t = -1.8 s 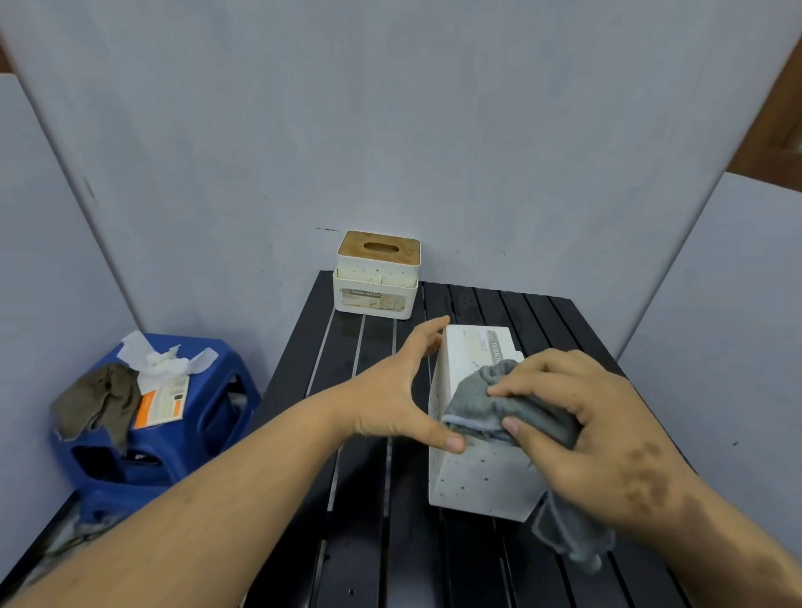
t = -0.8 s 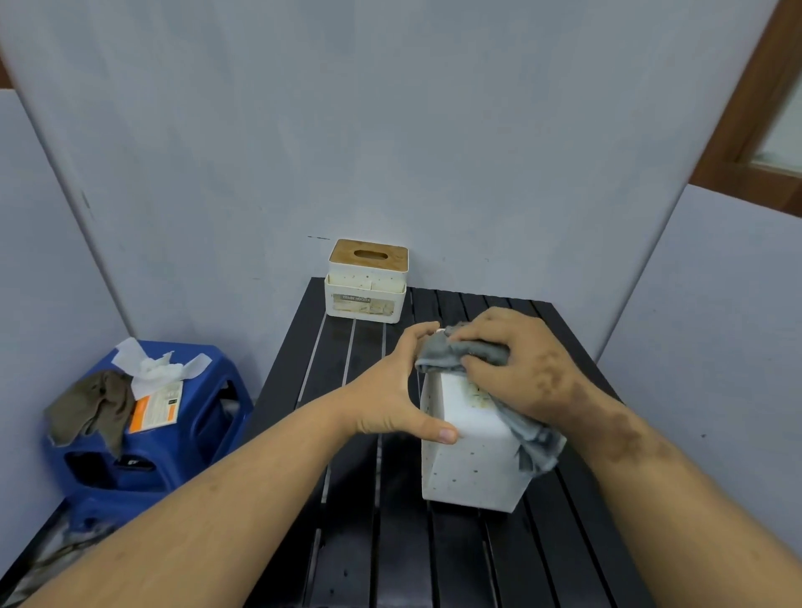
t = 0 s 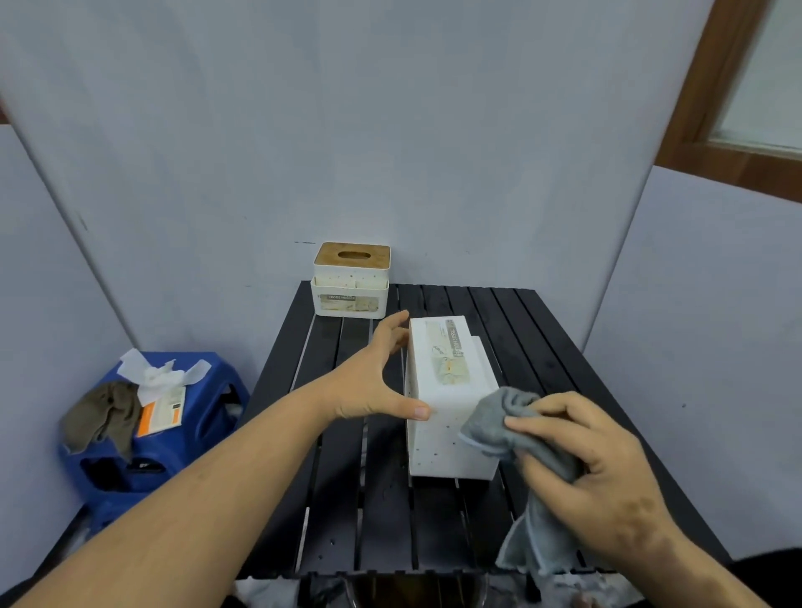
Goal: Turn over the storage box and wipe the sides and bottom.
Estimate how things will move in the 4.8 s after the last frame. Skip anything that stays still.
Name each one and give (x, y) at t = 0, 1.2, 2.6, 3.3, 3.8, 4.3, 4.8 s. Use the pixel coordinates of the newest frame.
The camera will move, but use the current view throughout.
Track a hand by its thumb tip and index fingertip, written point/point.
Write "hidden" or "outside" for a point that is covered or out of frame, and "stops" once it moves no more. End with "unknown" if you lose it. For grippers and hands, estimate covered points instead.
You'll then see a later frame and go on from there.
white storage box with wooden lid: (451, 396) (469, 401) (451, 388) (415, 384) (414, 387) (426, 405) (430, 415)
grey cleaning cloth: (526, 458) (569, 458) (499, 453) (440, 419) (474, 403) (489, 389) (484, 378)
left hand: (434, 417)/(411, 315) (437, 435)/(449, 309) (392, 424)/(418, 345) (398, 451)/(367, 380) (396, 467)/(369, 389) (404, 483)/(383, 398) (410, 490)/(392, 405)
right hand: (519, 452)/(505, 422) (560, 440)/(557, 413) (495, 439)/(491, 405) (441, 401)/(437, 370) (478, 378)/(469, 353) (487, 360)/(481, 338) (476, 360)/(473, 335)

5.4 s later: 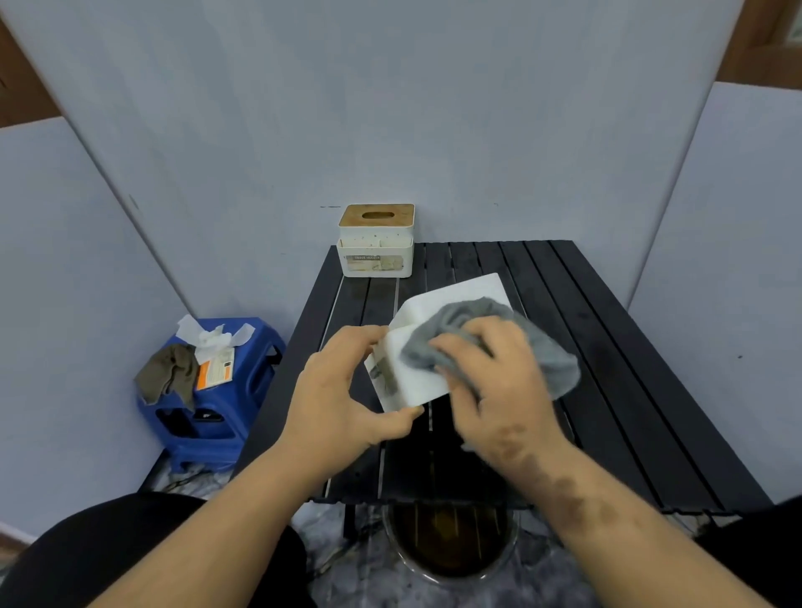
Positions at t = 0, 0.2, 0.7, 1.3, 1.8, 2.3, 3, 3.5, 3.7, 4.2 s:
white storage box with wooden lid: (439, 341) (438, 339) (430, 339) (451, 351) (443, 338) (430, 325) (435, 332) (447, 317) (447, 322) (416, 353)
grey cleaning cloth: (482, 332) (466, 342) (476, 342) (526, 358) (479, 346) (505, 362) (539, 365) (539, 345) (504, 316) (464, 338)
left hand: (414, 413)/(396, 338) (408, 412)/(389, 340) (407, 412)/(385, 340) (413, 419)/(394, 342) (399, 409)/(385, 335) (386, 348)/(369, 295) (486, 331)/(463, 280) (423, 357)/(417, 241) (424, 393)/(397, 265) (410, 399)/(371, 295)
right hand: (452, 359)/(438, 336) (462, 377)/(443, 356) (481, 356)/(460, 340) (527, 300)/(525, 281) (470, 376)/(457, 349) (505, 332)/(509, 317) (541, 325)/(549, 310) (527, 315)/(526, 296) (447, 357)/(429, 326) (447, 374)/(420, 352)

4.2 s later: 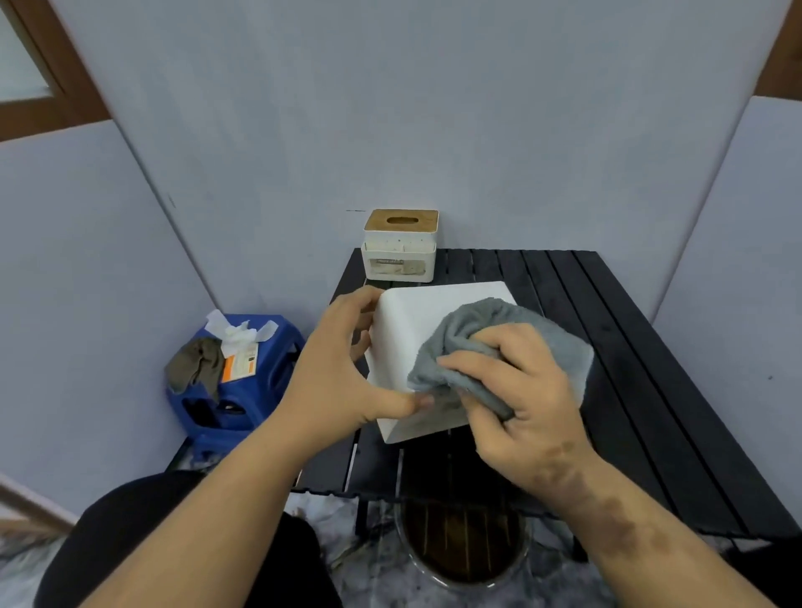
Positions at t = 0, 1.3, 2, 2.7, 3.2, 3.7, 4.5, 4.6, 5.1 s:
white storage box with wooden lid: (441, 357) (458, 378) (460, 384) (451, 374) (455, 361) (466, 361) (460, 356) (445, 354) (475, 356)
grey cleaning cloth: (489, 345) (520, 332) (507, 334) (493, 342) (465, 353) (468, 348) (458, 365) (507, 342) (453, 364)
left hand: (433, 401)/(399, 299) (445, 442)/(435, 329) (451, 450)/(439, 332) (433, 440)/(415, 314) (432, 429)/(407, 314) (442, 429)/(411, 318) (434, 414)/(400, 309) (429, 404)/(385, 303) (433, 410)/(396, 317)
right hand: (470, 379)/(446, 356) (484, 347)/(470, 317) (498, 350)/(500, 307) (502, 362)/(492, 295) (446, 392)/(435, 332) (452, 372)/(438, 326) (438, 392)/(428, 346) (499, 354)/(492, 314) (441, 389)/(429, 349)

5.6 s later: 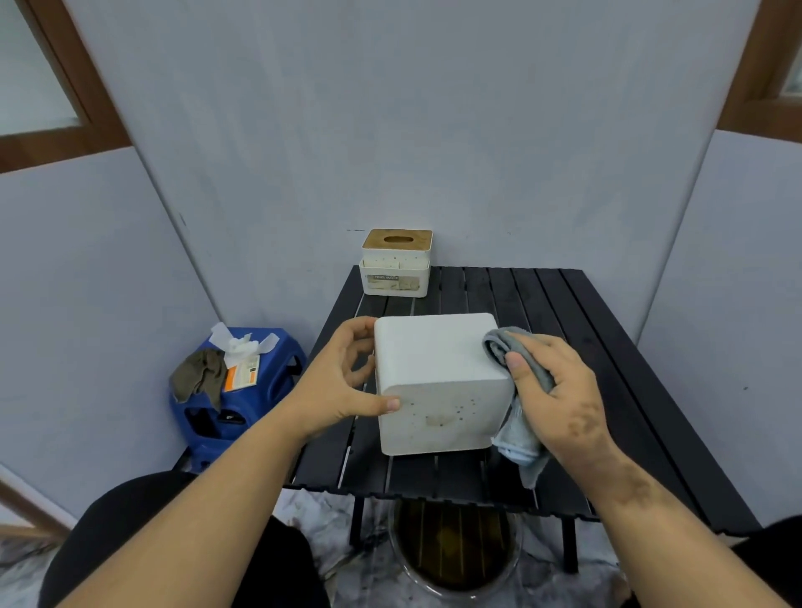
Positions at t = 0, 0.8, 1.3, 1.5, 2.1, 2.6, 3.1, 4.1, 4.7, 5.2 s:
white storage box with wooden lid: (442, 382) (436, 387) (472, 354) (453, 360) (455, 389) (459, 395) (449, 364) (458, 366) (470, 393) (455, 382)
grey cleaning cloth: (521, 395) (556, 401) (479, 371) (536, 364) (455, 366) (506, 346) (537, 353) (541, 342) (474, 365) (546, 374)
left hand: (399, 408)/(383, 335) (479, 386)/(470, 323) (447, 417)/(438, 311) (436, 423)/(409, 318) (436, 454)/(423, 349) (449, 461)/(433, 348) (428, 439)/(394, 331) (431, 443)/(398, 330) (444, 461)/(434, 342) (438, 454)/(437, 354)
right hand: (509, 355)/(502, 328) (555, 348)/(553, 327) (453, 396)/(445, 351) (524, 361)/(521, 326) (429, 372)/(429, 335) (492, 339)/(500, 308) (527, 337)/(530, 305) (524, 334)/(526, 299) (449, 374)/(451, 331) (514, 347)/(489, 324)

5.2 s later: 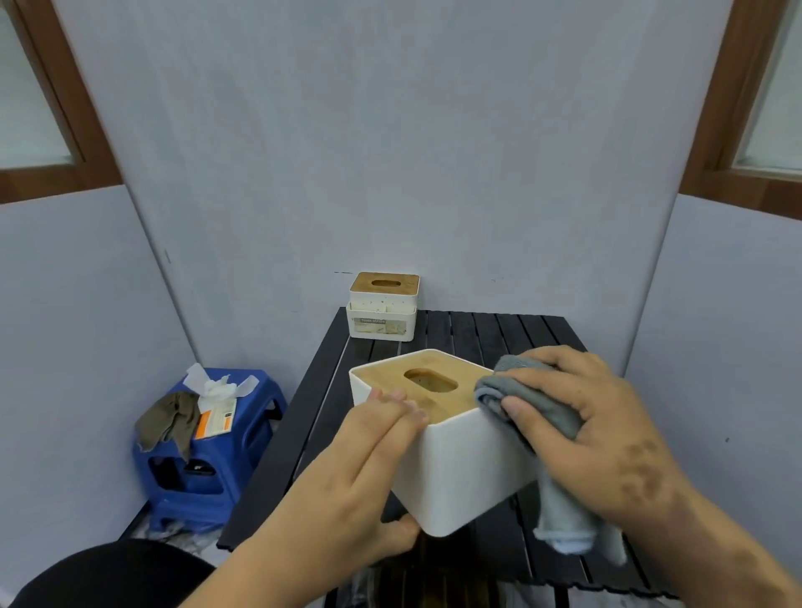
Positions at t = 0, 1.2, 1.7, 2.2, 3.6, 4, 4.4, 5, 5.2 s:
white storage box with wooden lid: (446, 439) (418, 396) (432, 420) (448, 412) (441, 417) (435, 433) (438, 424) (438, 440) (433, 440)
grey cleaning cloth: (539, 432) (529, 428) (534, 448) (549, 422) (517, 414) (519, 424) (499, 392) (436, 432) (483, 400)
left hand: (427, 517)/(429, 409) (392, 480)/(357, 364) (373, 468)/(352, 368) (409, 468)/(389, 337) (430, 457)/(405, 369) (403, 423)/(380, 369) (386, 393)/(371, 373) (389, 405)/(384, 409) (389, 408)/(382, 409)
right hand: (506, 403)/(481, 379) (524, 400)/(516, 364) (495, 448)/(498, 348) (496, 446)/(503, 334) (487, 380)/(487, 355) (511, 388)/(516, 356) (487, 399)/(497, 356) (425, 450)/(412, 410) (473, 401)/(476, 376)

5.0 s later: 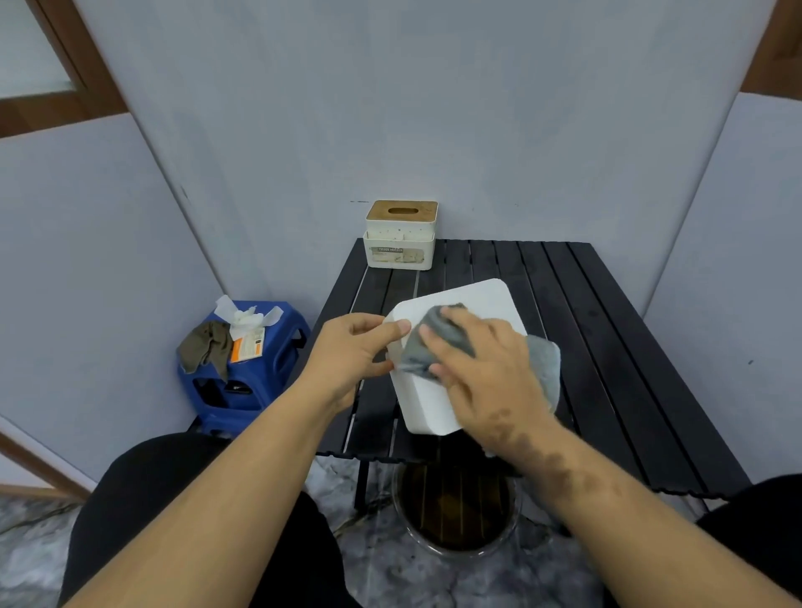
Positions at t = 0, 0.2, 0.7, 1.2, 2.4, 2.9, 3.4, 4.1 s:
grey cleaning cloth: (451, 346) (499, 318) (460, 328) (468, 323) (463, 386) (463, 406) (474, 389) (468, 327)
left hand: (406, 324)/(401, 328) (406, 326)/(399, 329) (414, 330)/(397, 338) (417, 333)/(397, 338) (409, 324)/(387, 339) (409, 325)/(383, 341) (410, 328)/(383, 338) (433, 339)/(394, 343)
right hand: (440, 362)/(428, 327) (489, 319)/(493, 295) (438, 330)/(429, 297) (457, 322)/(444, 291) (469, 408)/(443, 375) (478, 423)/(454, 387) (484, 399)/(462, 367) (461, 321)/(449, 289)

